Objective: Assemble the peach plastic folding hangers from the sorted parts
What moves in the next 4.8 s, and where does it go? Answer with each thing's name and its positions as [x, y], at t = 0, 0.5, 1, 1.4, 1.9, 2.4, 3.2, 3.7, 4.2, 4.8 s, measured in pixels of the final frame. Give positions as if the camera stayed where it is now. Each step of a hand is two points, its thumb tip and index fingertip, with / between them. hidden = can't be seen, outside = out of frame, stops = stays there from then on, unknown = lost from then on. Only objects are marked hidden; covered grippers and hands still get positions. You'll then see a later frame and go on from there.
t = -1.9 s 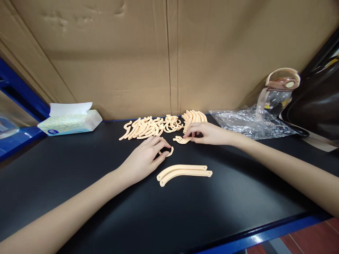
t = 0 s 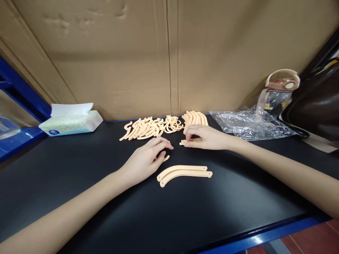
peach plastic hanger hook: [165, 157] [165, 157] [159, 150] stops
left hand: [165, 152]/[173, 152] [172, 158]/[175, 152] [157, 150]/[161, 145] [147, 148]/[151, 141] [152, 160]/[154, 148] [152, 162]/[156, 149] [152, 162]/[156, 151] [153, 163]/[157, 151] [157, 167]/[164, 153] [156, 160]/[162, 150]
right hand: [185, 146]/[192, 144] [186, 135]/[188, 138] [196, 141]/[195, 143] [199, 152]/[195, 153] [199, 153]/[194, 154] stops

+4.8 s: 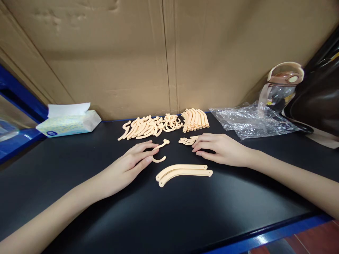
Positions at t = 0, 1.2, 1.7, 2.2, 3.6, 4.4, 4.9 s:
peach plastic hanger hook: [156, 149] [179, 141] [181, 139] [182, 140] [183, 152] [191, 139] [194, 133]
left hand: [154, 160]/[161, 149] [176, 159]/[181, 140] [170, 155]/[175, 140] [174, 161]/[174, 133] [179, 172]/[179, 140] [177, 164]/[172, 132] [179, 177]/[177, 167]
right hand: [199, 153]/[195, 155] [187, 149]/[181, 143] [187, 160]/[182, 156] [186, 164]/[180, 152] [184, 173]/[182, 151] [184, 148]/[189, 156] [186, 142]/[194, 150]

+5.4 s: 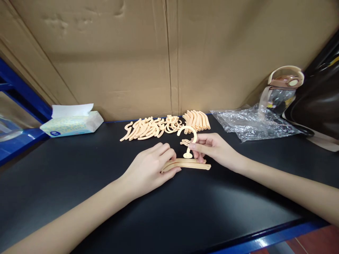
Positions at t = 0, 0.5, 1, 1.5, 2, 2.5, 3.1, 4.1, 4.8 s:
curved peach hanger arm: [185, 165] [189, 181] [159, 191] [144, 176] [158, 153] [160, 154] [164, 163] [168, 164] [167, 164]
curved peach hanger arm: [183, 160] [184, 158] [184, 156] [184, 153] [184, 152] [191, 161] stops
left hand: [178, 167]/[173, 164] [175, 168]/[181, 169] [171, 163]/[162, 170] [163, 155]/[152, 156] [164, 150]/[157, 157] [166, 153]/[160, 158] [171, 162]/[164, 170] [175, 164]/[171, 168] [177, 166]/[178, 164]
right hand: [188, 147]/[194, 154] [188, 147]/[194, 154] [188, 147]/[193, 153] [188, 147]/[195, 153] [189, 148]/[196, 155] [188, 148]/[193, 155] [189, 143]/[191, 148] [191, 144]/[190, 148] [189, 148]/[192, 153]

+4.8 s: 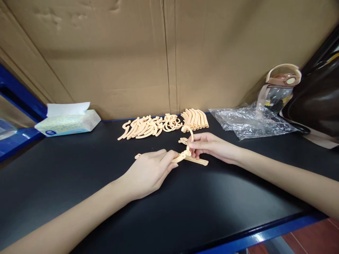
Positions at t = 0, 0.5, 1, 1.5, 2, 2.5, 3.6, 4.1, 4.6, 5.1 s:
peach plastic hanger hook: [192, 136] [192, 138] [192, 138] [193, 138] [193, 138] [194, 139] [191, 143] [177, 134] [167, 134] [165, 137]
curved peach hanger arm: [165, 162] [165, 163] [165, 163] [165, 164] [164, 165] [163, 165] [155, 168] [156, 166] [147, 170] [144, 174]
left hand: [175, 164]/[176, 162] [175, 164]/[177, 162] [176, 165]/[178, 162] [176, 166]/[178, 161] [176, 165]/[172, 166] [176, 165]/[173, 164] [180, 162]/[175, 168] [176, 151]/[171, 156] [169, 149]/[168, 153] [168, 151]/[170, 149]
right hand: [187, 146]/[190, 151] [187, 148]/[190, 153] [187, 148]/[191, 151] [187, 148]/[191, 150] [185, 144]/[189, 152] [186, 146]/[189, 153] [183, 157]/[184, 159] [183, 162]/[180, 159] [189, 152]/[178, 155] [194, 156]/[178, 157]

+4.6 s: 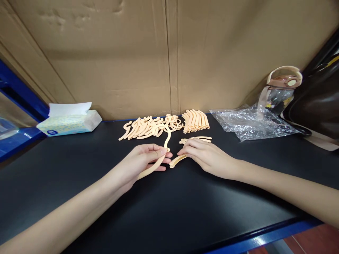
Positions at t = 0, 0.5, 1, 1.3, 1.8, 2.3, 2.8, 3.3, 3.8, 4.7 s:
peach plastic hanger hook: [169, 135] [167, 138] [169, 138] [169, 138] [170, 140] [173, 142] [174, 143] stops
curved peach hanger arm: [148, 171] [145, 175] [147, 173] [147, 173] [148, 176] [148, 177] [147, 179] [148, 178] [151, 178] [154, 177]
curved peach hanger arm: [184, 157] [188, 161] [189, 161] [190, 163] [190, 162] [191, 161] [190, 162] [191, 164] [190, 167] [192, 167]
left hand: [170, 150]/[169, 154] [169, 152]/[171, 151] [171, 151]/[173, 154] [170, 153]/[175, 152] [172, 152]/[176, 153] [173, 154]/[179, 155] [173, 155]/[179, 158] [176, 155]/[180, 161] [178, 158]/[178, 164] [176, 156]/[179, 165]
right hand: [190, 154]/[179, 156] [195, 157]/[179, 158] [190, 157]/[178, 156] [183, 162]/[180, 161] [183, 167]/[181, 164] [183, 165]/[184, 160] [183, 165]/[184, 161] [184, 167]/[183, 162] [184, 170]/[183, 166] [183, 170]/[187, 170]

